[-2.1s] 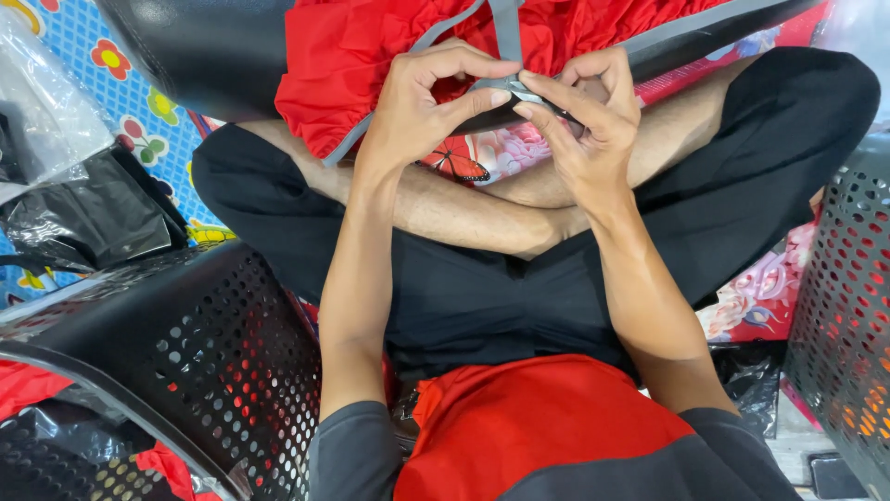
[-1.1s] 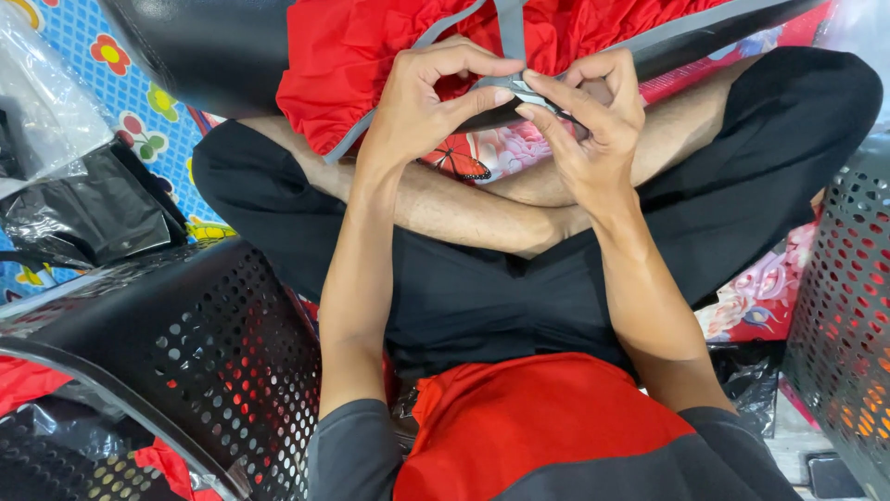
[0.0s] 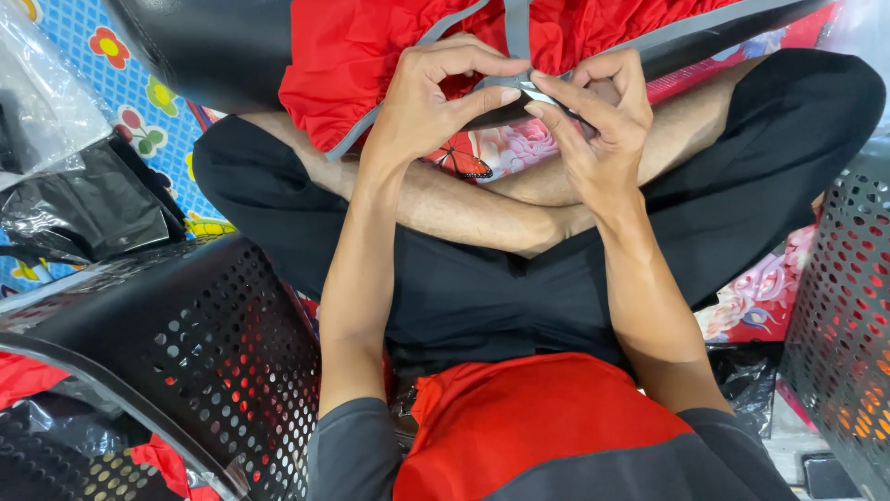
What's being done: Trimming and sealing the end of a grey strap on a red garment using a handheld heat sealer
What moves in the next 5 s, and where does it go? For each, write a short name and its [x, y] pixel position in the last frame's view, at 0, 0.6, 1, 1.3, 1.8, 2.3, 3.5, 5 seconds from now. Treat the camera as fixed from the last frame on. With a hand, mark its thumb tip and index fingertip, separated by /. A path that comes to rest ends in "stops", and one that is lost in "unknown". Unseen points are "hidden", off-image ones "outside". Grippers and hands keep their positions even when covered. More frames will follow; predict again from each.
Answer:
small black thread snips: [555, 103] [556, 104] [555, 104] [553, 104] [553, 105] [584, 105] [560, 106] [553, 107]
left hand: [512, 98]/[520, 67] [512, 98]/[520, 67] [511, 98]/[520, 67] [512, 99]/[520, 68] [511, 101]/[521, 70] [508, 107]/[516, 69] [508, 99]/[465, 83] [506, 100]/[458, 83]
right hand: [528, 105]/[538, 80] [529, 106]/[539, 79] [527, 108]/[537, 82] [525, 106]/[534, 81] [526, 107]/[535, 82] [551, 110]/[567, 79] [532, 105]/[544, 73] [530, 101]/[539, 74]

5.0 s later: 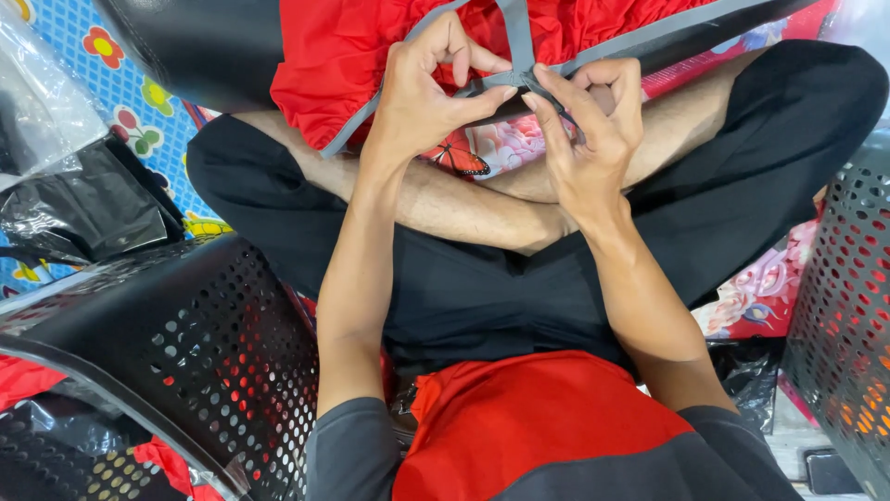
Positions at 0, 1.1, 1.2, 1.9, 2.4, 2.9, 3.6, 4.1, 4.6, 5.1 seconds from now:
small black thread snips: [552, 102] [549, 106] [548, 105] [549, 106] [550, 106] [606, 86] [605, 91] [542, 139] [598, 127] [580, 105]
left hand: [503, 95]/[454, 79] [503, 96]/[452, 86] [505, 97]/[454, 89] [508, 103]/[461, 107] [508, 100]/[461, 103] [509, 101]/[496, 80] [506, 113]/[511, 59] [500, 101]/[493, 54] [506, 101]/[498, 60] [510, 105]/[497, 62]
right hand: [528, 96]/[537, 68] [527, 103]/[535, 73] [527, 103]/[533, 73] [528, 104]/[532, 76] [527, 105]/[533, 82] [571, 88]/[589, 55] [563, 92]/[586, 64] [528, 154]/[529, 137] [554, 147]/[564, 130] [546, 101]/[553, 59]

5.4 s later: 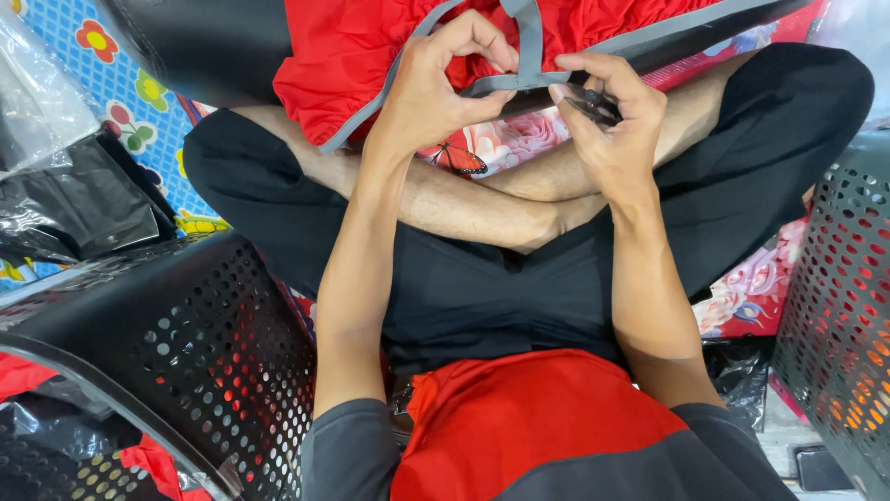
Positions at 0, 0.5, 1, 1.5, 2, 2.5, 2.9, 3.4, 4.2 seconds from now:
small black thread snips: [588, 102] [569, 96] [560, 96] [560, 95] [559, 96] stops
left hand: [508, 99]/[501, 64] [514, 91]/[519, 62] [515, 95]/[520, 67] stops
right hand: [556, 96]/[566, 62] [545, 104]/[557, 70] [539, 102]/[546, 74] [538, 104]/[547, 74] [536, 105]/[543, 74] stops

